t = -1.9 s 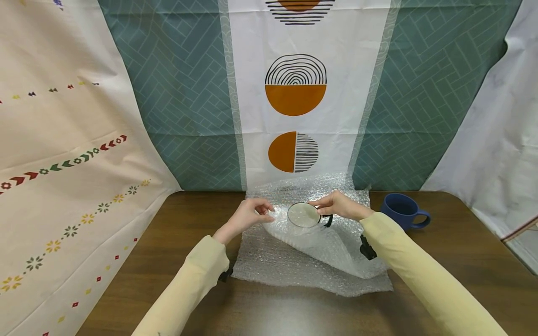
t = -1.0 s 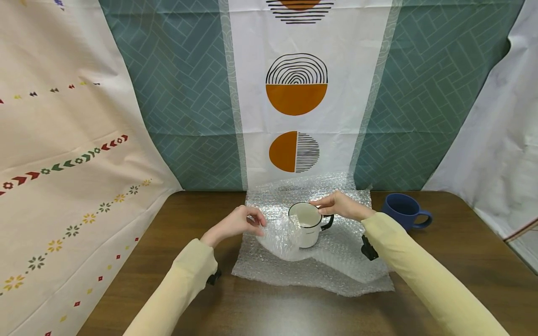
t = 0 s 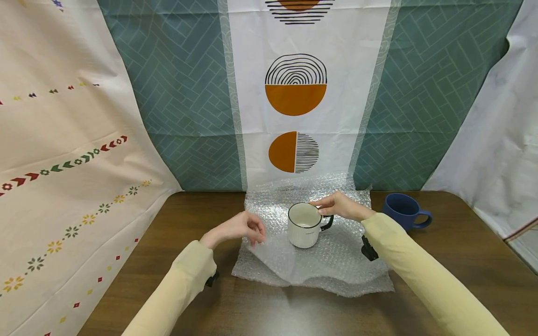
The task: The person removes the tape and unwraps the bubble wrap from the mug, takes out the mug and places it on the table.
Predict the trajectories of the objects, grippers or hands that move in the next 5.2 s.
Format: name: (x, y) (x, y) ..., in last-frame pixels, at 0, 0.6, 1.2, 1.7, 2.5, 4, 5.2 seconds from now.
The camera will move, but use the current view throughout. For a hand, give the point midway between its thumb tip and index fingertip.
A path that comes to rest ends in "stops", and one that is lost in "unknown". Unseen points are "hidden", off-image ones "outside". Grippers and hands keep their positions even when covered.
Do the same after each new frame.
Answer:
left hand: (261, 240) (256, 262) (257, 274) (259, 268) (273, 235) (260, 246) (260, 246)
right hand: (312, 209) (312, 209) (312, 209) (312, 209) (312, 209) (316, 211) (320, 217)

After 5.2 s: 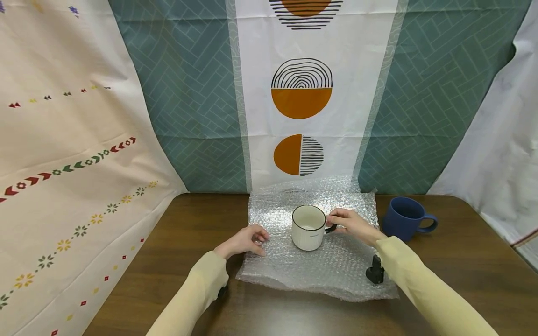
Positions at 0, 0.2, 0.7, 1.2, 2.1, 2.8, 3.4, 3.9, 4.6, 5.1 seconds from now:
white mug with black rim and handle: (308, 228) (308, 228) (314, 228) (337, 227) (371, 234) (404, 244) (418, 248) stops
right hand: (325, 220) (326, 220) (333, 221) (358, 221) (395, 230) (430, 239) (443, 242) stops

